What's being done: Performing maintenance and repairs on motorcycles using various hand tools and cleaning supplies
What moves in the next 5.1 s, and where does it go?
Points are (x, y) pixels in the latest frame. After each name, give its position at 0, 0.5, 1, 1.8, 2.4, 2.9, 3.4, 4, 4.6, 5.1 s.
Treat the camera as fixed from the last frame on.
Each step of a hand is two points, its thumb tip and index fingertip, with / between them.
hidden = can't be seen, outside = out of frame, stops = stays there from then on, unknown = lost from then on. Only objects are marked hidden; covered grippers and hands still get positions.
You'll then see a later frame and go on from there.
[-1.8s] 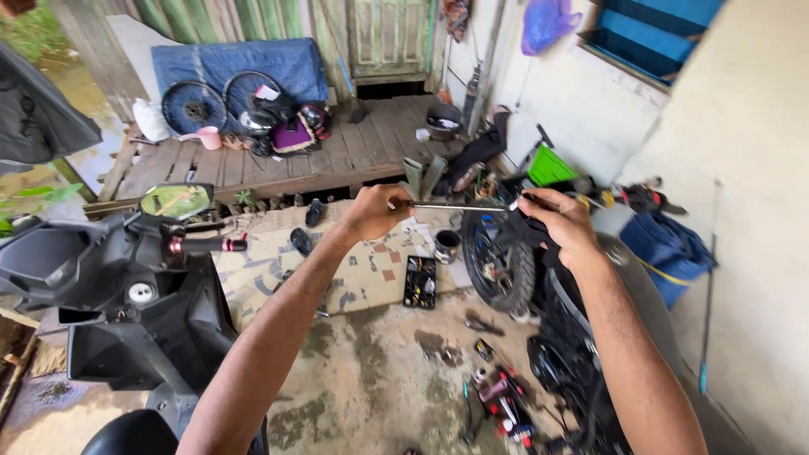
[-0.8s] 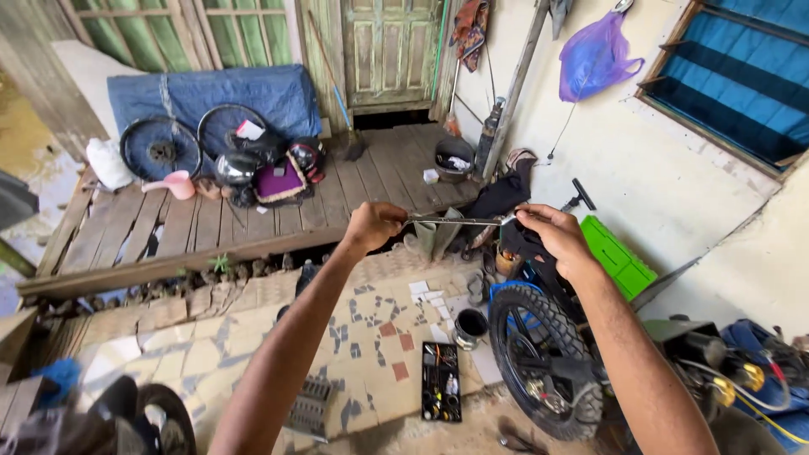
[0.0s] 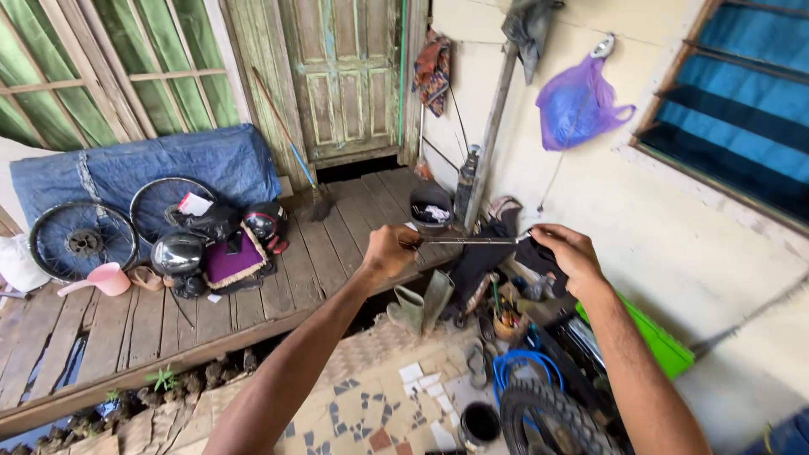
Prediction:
long chrome socket wrench: (471, 240) (483, 187) (528, 173) (593, 247) (600, 297) (587, 341) (591, 358) stops
black cloth: (537, 258) (536, 205) (570, 198) (625, 272) (622, 319) (611, 366) (611, 389) (605, 387) (605, 389) (612, 386)
left hand: (416, 256)/(420, 237) (438, 198)/(443, 187) (493, 173)/(499, 169) (562, 236)/(568, 235) (572, 280)/(579, 280) (567, 324)/(572, 324) (565, 339)/(566, 336) (564, 339)/(571, 337) stops
right hand: (529, 229)/(533, 229) (525, 181)/(530, 182) (569, 174)/(577, 178) (636, 254)/(642, 265) (632, 308)/(635, 316) (622, 359)/(627, 363) (618, 382)/(625, 386) (613, 380)/(617, 382) (612, 379)/(618, 385) (621, 377)/(628, 383)

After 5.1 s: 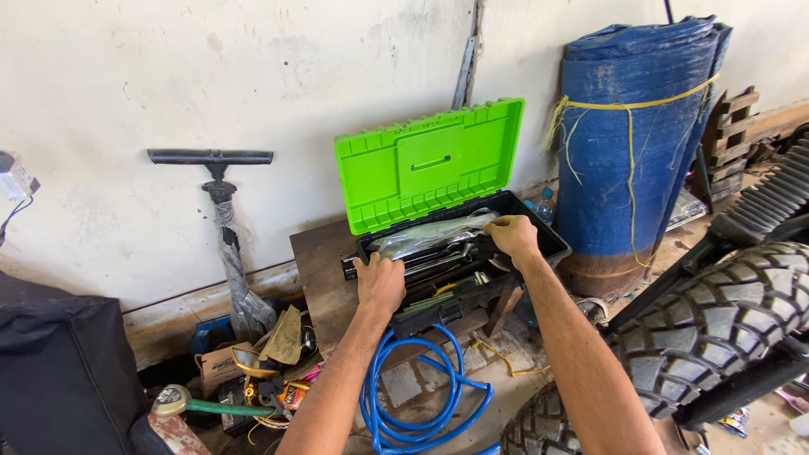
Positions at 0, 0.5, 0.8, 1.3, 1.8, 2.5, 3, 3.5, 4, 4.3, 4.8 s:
black cloth: (493, 246) (495, 239) (473, 249) (379, 269) (354, 278) (342, 287) (356, 295) (343, 287) (376, 280) (419, 282) (449, 293)
left hand: (395, 281)/(395, 274) (392, 273)/(394, 276) (432, 253)/(422, 250) (379, 270)/(366, 258) (345, 280)/(340, 265) (331, 285)/(328, 261) (333, 291)/(328, 269) (335, 268)/(325, 253) (372, 272)/(355, 252) (440, 303)/(409, 262) (431, 284)/(427, 275)
right hand: (485, 226)/(491, 222) (486, 221)/(488, 217) (472, 221)/(469, 215) (396, 274)/(393, 239) (352, 292)/(364, 260) (361, 284)/(354, 275) (399, 271)/(399, 253) (351, 309)/(352, 268) (414, 263)/(416, 249) (443, 259)/(443, 242) (472, 259)/(469, 242)

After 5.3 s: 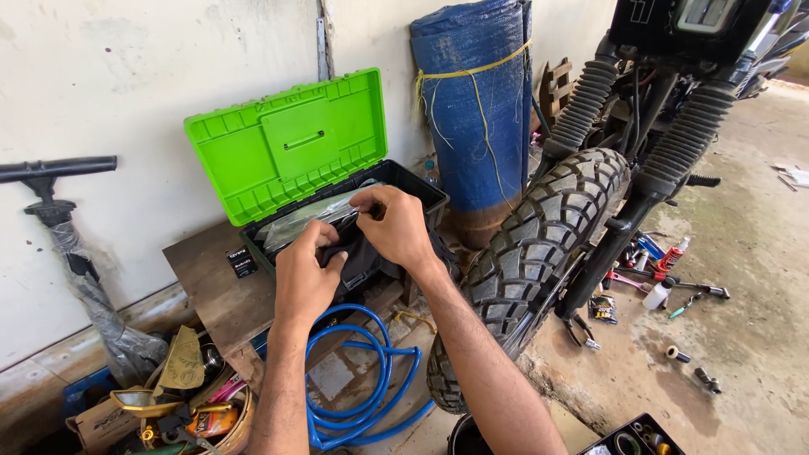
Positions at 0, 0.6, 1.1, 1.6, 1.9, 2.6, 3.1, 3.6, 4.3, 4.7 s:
black cloth: (353, 246) (346, 255) (326, 255) (299, 254) (300, 255) (294, 263) (302, 269) (308, 277) (273, 270) (237, 272)
left hand: (343, 255)/(335, 238) (337, 260)/(326, 248) (319, 257)/(305, 245) (259, 258)/(259, 250) (263, 268)/(245, 276) (233, 255)/(238, 239) (264, 249)/(243, 224) (301, 268)/(281, 233) (223, 239)/(232, 237) (182, 244)/(201, 240)
right hand: (367, 215)/(352, 199) (369, 214)/(358, 196) (365, 211)/(351, 204) (334, 242)/(326, 210) (327, 220)/(324, 207) (322, 209)/(311, 208) (309, 202)/(300, 221) (285, 215)/(278, 233) (294, 235)/(283, 210) (278, 271)/(268, 234)

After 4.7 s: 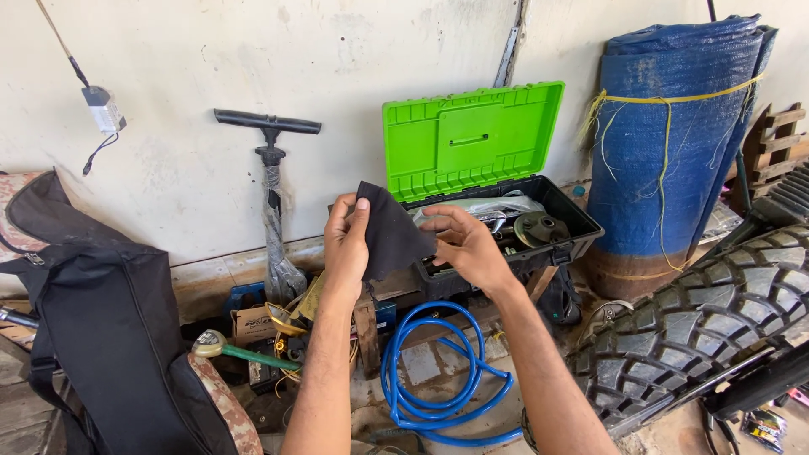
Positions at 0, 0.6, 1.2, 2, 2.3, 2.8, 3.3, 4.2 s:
black cloth: (393, 235) (399, 238) (388, 256) (385, 249) (392, 241) (388, 247) (399, 249) (431, 235)
left hand: (363, 199)/(376, 201) (358, 209)/(367, 209) (363, 222)/(371, 224) (370, 213)/(374, 214) (371, 211)/(378, 209) (365, 226)/(368, 213) (373, 227)/(375, 216) (417, 252)/(413, 235)
right hand: (425, 245)/(425, 211) (447, 235)/(433, 224) (426, 253)/(410, 251) (407, 261)/(403, 249) (406, 249)/(420, 189) (402, 235)/(405, 222) (412, 233)/(414, 219) (438, 222)/(440, 208)

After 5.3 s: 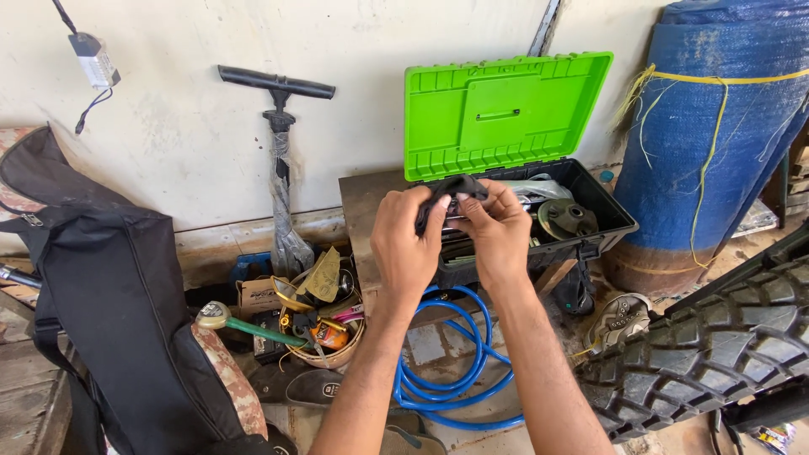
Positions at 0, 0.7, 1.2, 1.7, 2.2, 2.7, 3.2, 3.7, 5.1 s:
black cloth: (453, 198) (462, 213) (446, 217) (454, 186) outside hidden hidden hidden hidden
left hand: (445, 198)/(433, 198) (425, 200)/(432, 190) (417, 209)/(410, 191) (433, 163)/(436, 179) outside unknown
right hand: (458, 192)/(469, 189) (467, 201)/(469, 182) (451, 205)/(449, 192) (451, 167)/(450, 159) outside unknown

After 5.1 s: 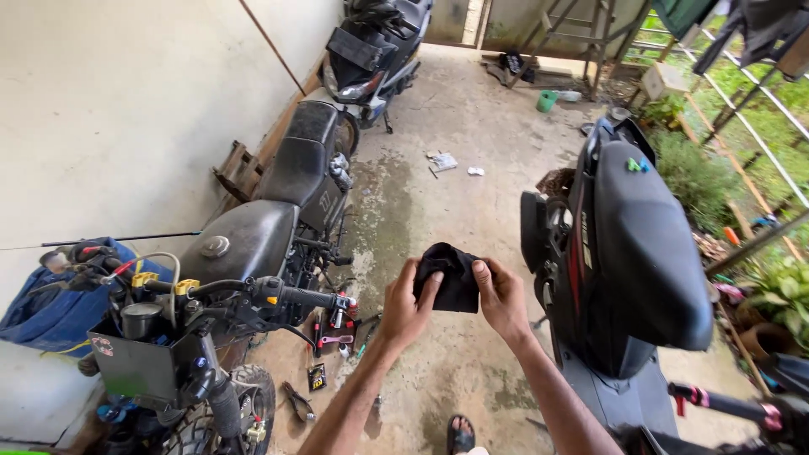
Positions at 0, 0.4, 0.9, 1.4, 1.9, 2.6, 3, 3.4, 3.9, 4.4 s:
black cloth: (449, 278) (433, 228) (438, 186) (438, 153) (464, 109) (501, 53) (507, 39) (502, 46) (495, 54) (472, 100)
left hand: (442, 275)/(436, 270) (441, 221)/(424, 226) (436, 192)/(437, 190) (451, 170)/(446, 154) (464, 99)/(458, 98) (495, 60)/(497, 51) (504, 44)/(504, 33) (490, 38)/(490, 32) (480, 57)/(480, 55) (453, 120)/(452, 122)
right hand: (479, 263)/(468, 272) (442, 215)/(439, 219) (450, 167)/(435, 171) (440, 144)/(432, 153) (474, 97)/(462, 104) (505, 50)/(498, 57) (504, 48)/(503, 49) (501, 46)/(501, 47) (493, 53)/(495, 55) (470, 99)/(472, 99)

